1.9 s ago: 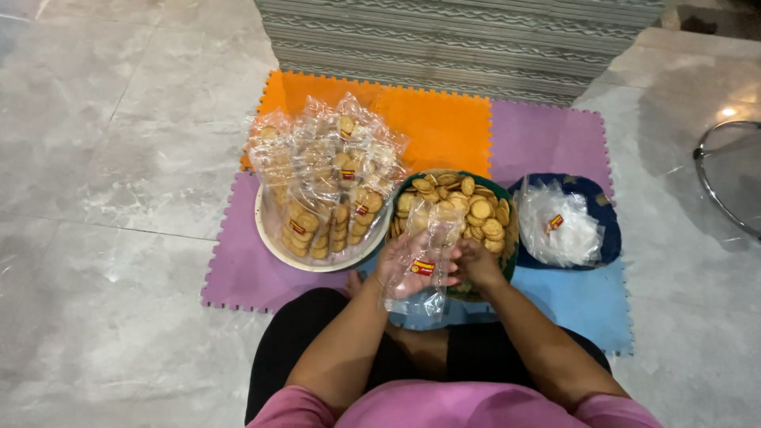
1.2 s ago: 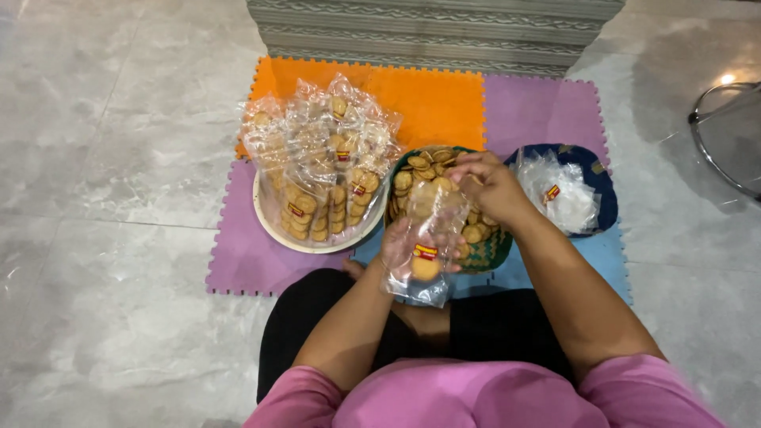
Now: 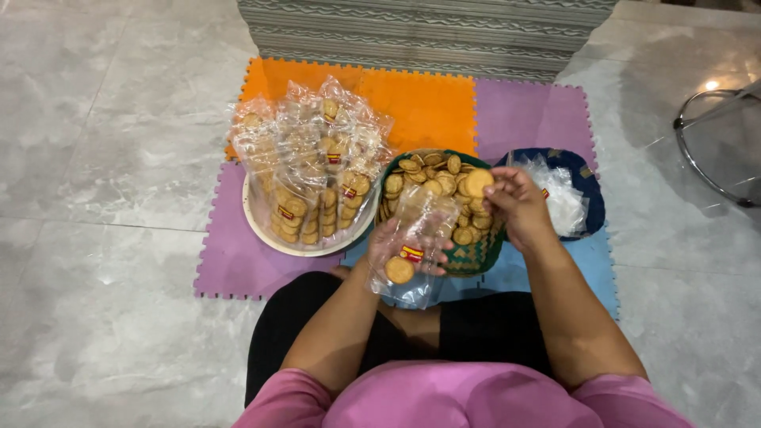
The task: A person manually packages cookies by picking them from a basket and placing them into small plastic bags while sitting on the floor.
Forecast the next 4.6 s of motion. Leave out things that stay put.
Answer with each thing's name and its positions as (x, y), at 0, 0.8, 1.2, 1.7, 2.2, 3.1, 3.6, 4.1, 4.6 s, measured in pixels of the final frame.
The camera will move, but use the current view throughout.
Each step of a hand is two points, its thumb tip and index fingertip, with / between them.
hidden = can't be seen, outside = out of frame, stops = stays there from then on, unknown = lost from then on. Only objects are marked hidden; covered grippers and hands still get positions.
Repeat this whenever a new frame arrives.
clear plastic bag with red and yellow label: (414, 246) (442, 190) (444, 197) (443, 203) (446, 225) (437, 211) (442, 212) (423, 194) (417, 193)
round golden cookie: (400, 270) (410, 191) (411, 193) (410, 194) (409, 212) (396, 208) (400, 203) (380, 199) (375, 200)
round golden cookie: (478, 183) (443, 184) (438, 200) (431, 212) (420, 233) (407, 228) (411, 224) (393, 217) (388, 218)
left hand: (388, 214)/(440, 211) (377, 205)/(424, 197) (413, 213)/(412, 209) (409, 205)/(405, 198) (423, 227)/(418, 212) (414, 214)/(403, 203) (410, 214)/(410, 198) (390, 205)/(389, 198) (387, 204)/(387, 200)
right hand: (486, 190)/(492, 172) (468, 199)/(476, 195) (470, 209)/(463, 193) (458, 221)/(453, 209) (462, 250)/(450, 233) (464, 223)/(469, 209) (475, 226)/(483, 226) (477, 186)/(475, 180) (428, 257)/(425, 247)

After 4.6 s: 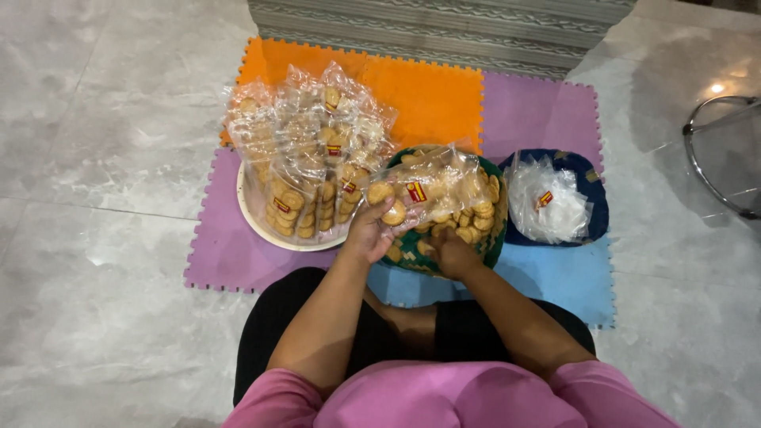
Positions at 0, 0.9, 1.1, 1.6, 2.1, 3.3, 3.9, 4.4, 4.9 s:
clear plastic bag with red and yellow label: (423, 189) (421, 189) (424, 190) (431, 203) (436, 202) (451, 210) (447, 212) (442, 208) (440, 207)
round golden cookie: (379, 194) (377, 193) (380, 192) (388, 196) (392, 198) (407, 214) (403, 210) (396, 205) (394, 203)
round golden cookie: (392, 213) (389, 212) (391, 212) (395, 217) (402, 218) hidden (418, 231) (409, 228) (405, 226)
round golden cookie: hidden (484, 194) (504, 184) (498, 191) (427, 197) (430, 209) (422, 205) (416, 201) (413, 200)
left hand: (391, 199)/(391, 194) (387, 194)/(387, 187) (389, 197)/(391, 187) (395, 202)/(400, 190) (401, 203)/(406, 189) (434, 224)/(427, 210) (428, 218)/(418, 207) (419, 214)/(410, 201) (408, 211)/(408, 204)
right hand: (430, 252)/(427, 242) (492, 198)/(497, 183) (514, 186)/(526, 178) (504, 189)/(517, 178) (468, 221)/(471, 196) (453, 217)/(454, 203) (457, 231)/(448, 203) (469, 221)/(461, 213) (474, 241)/(479, 227)

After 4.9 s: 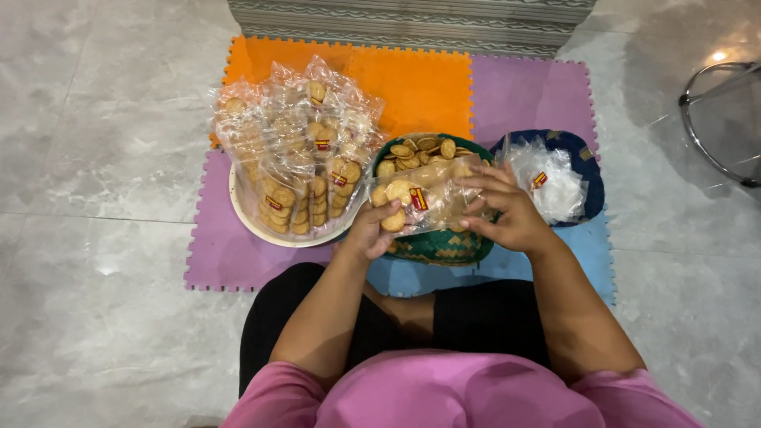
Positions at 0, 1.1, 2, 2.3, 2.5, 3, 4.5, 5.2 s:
clear plastic bag with red and yellow label: (427, 197) (405, 175) (408, 175) (409, 176) (408, 177) (408, 176) (423, 195) (428, 204)
round golden cookie: (380, 196) (360, 190) (362, 190) (363, 191) (362, 191) (361, 190) (377, 195) (384, 198)
round golden cookie: (392, 219) (379, 207) (381, 206) (381, 207) (381, 207) (380, 206) (389, 216) (395, 219)
round golden cookie: (400, 191) (376, 180) (379, 178) (379, 179) (379, 180) (379, 179) (396, 191) (406, 195)
round golden cookie: hidden hidden hidden hidden hidden hidden (440, 200) (424, 214)
left hand: (396, 204)/(397, 196) (377, 192)/(374, 185) (380, 191)/(376, 184) (379, 191)/(375, 184) (379, 191)/(376, 184) (379, 191)/(374, 184) (399, 205)/(394, 190) (405, 206)/(400, 192)
right hand: (460, 229)/(464, 215) (429, 232)/(427, 205) (436, 234)/(431, 216) (436, 252)/(432, 217) (437, 249)/(432, 218) (445, 241)/(442, 220) (453, 212)/(452, 184) (447, 215)/(441, 198)

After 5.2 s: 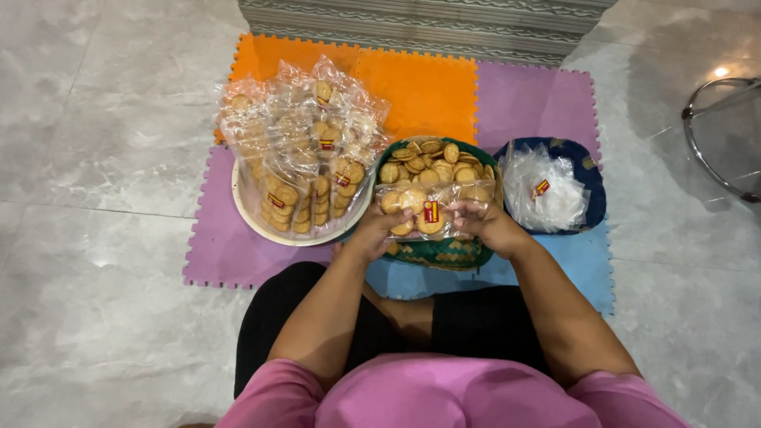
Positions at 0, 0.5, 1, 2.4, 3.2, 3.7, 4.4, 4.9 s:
clear plastic bag with red and yellow label: (435, 210) (436, 212) (436, 215) (431, 202) (414, 190) (414, 190) (422, 200) (428, 207)
round golden cookie: (391, 203) (392, 203) (394, 206) (387, 197) (367, 195) (367, 195) (377, 197) (381, 198)
round golden cookie: (401, 225) (400, 226) (401, 230) (395, 221) (380, 216) (381, 217) (385, 220) (389, 223)
round golden cookie: (413, 201) (414, 201) (415, 205) (407, 195) (386, 187) (386, 188) (395, 193) (400, 196)
round golden cookie: (430, 220) (421, 224) (418, 226) (413, 218) (397, 208) (396, 209) (401, 216) (405, 220)
round golden cookie: hidden hidden hidden hidden hidden (445, 227) (482, 189) (451, 199)
left hand: (412, 212)/(407, 198) (411, 214)/(407, 201) (413, 218)/(409, 204) (402, 208)/(401, 194) (384, 201)/(376, 190) (387, 204)/(381, 192) (392, 208)/(388, 192) (398, 212)/(395, 197)
right hand: (454, 223)/(448, 205) (450, 230)/(442, 211) (457, 239)/(441, 213) (462, 223)/(468, 224) (462, 237)/(461, 222) (454, 229)/(450, 213) (489, 188)/(498, 178) (476, 203)/(472, 192)

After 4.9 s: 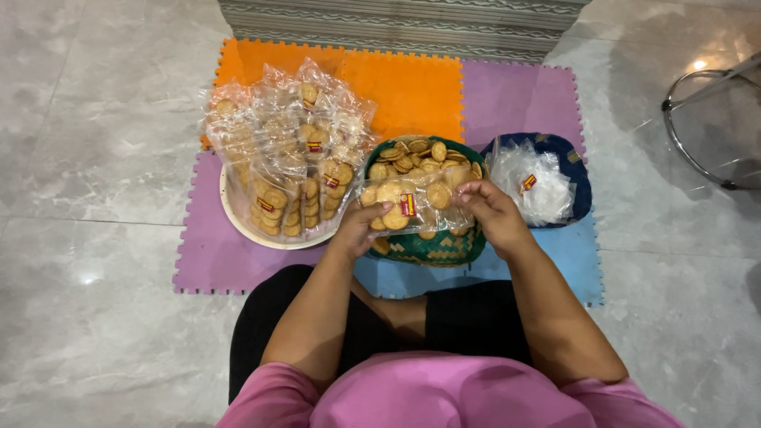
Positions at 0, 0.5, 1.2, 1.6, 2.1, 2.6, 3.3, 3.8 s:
clear plastic bag with red and yellow label: (416, 203) (421, 212) (428, 213) (428, 213) (437, 244) (430, 235) (392, 192) (402, 198)
round golden cookie: (370, 196) (377, 201) (385, 206) (385, 206) (400, 262) (402, 262) (384, 230) (388, 234)
round golden cookie: (378, 221) (382, 226) (392, 230) (392, 230) (416, 276) (421, 269) (406, 227) (408, 235)
round golden cookie: (389, 194) (397, 202) (404, 204) (403, 203) (413, 251) (409, 250) (383, 216) (389, 223)
round golden cookie: (395, 218) (400, 224) (409, 228) (408, 229) (432, 265) (431, 256) (404, 211) (411, 218)
round golden cookie: (439, 195) (430, 205) (424, 206) (422, 205) (432, 240) (418, 231) (380, 197) (390, 203)
left hand: (388, 210)/(384, 195) (392, 217)/(390, 200) (409, 225)/(402, 206) (408, 225)/(401, 208) (390, 211)/(421, 239) (427, 254)/(428, 239) (391, 208)/(386, 194) (402, 216)/(400, 197)
right hand: (463, 198)/(459, 187) (452, 224)/(445, 210) (436, 219)/(442, 202) (441, 224)/(439, 210) (463, 234)/(449, 230) (442, 210)/(430, 198) (432, 235)/(435, 231) (433, 250)/(433, 231)

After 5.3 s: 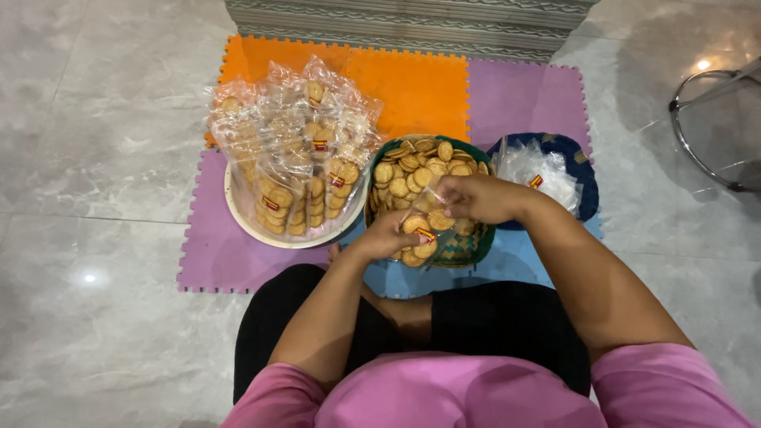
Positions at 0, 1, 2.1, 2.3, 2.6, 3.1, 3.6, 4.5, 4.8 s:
clear plastic bag with red and yellow label: (426, 229) (427, 228) (424, 221) (421, 221) (423, 224) (417, 217) (387, 192) (396, 194) (393, 193)
round golden cookie: hidden (397, 255) (397, 252) (393, 252) (396, 254) (391, 249) (380, 233) stops
round golden cookie: (413, 257) (415, 260) (415, 256) (411, 254) (413, 257) (410, 251) (400, 227) (407, 231) (406, 231)
round golden cookie: hidden hidden (406, 241) (401, 241) (404, 244) (398, 237) (378, 218) stops
round golden cookie: (424, 246) (425, 249) (423, 244) (420, 242) (423, 245) (418, 238) (398, 211) (406, 214) (403, 214)
round golden cookie: (414, 226) (417, 222) (415, 219) (409, 220) (412, 222) (404, 215) (373, 193) (382, 195) (379, 195)
round golden cookie: (441, 219) (437, 228) (434, 227) (430, 227) (432, 230) (425, 221) (394, 191) (404, 195) (402, 194)
left hand: (423, 243)/(427, 222) (419, 248)/(423, 212) (429, 236)/(428, 213) (423, 234)/(421, 214) (425, 235)/(427, 217) (418, 229)/(417, 207) (385, 201)/(378, 183) (393, 202)/(386, 185) (392, 201)/(386, 185)
right hand: (449, 216)/(448, 204) (438, 220)/(441, 213) (433, 207)/(440, 210) (429, 209)/(438, 207) (433, 207)/(437, 209) (436, 180)/(435, 176) (469, 228)/(471, 230) (391, 237)/(384, 233) (389, 245)/(383, 235)

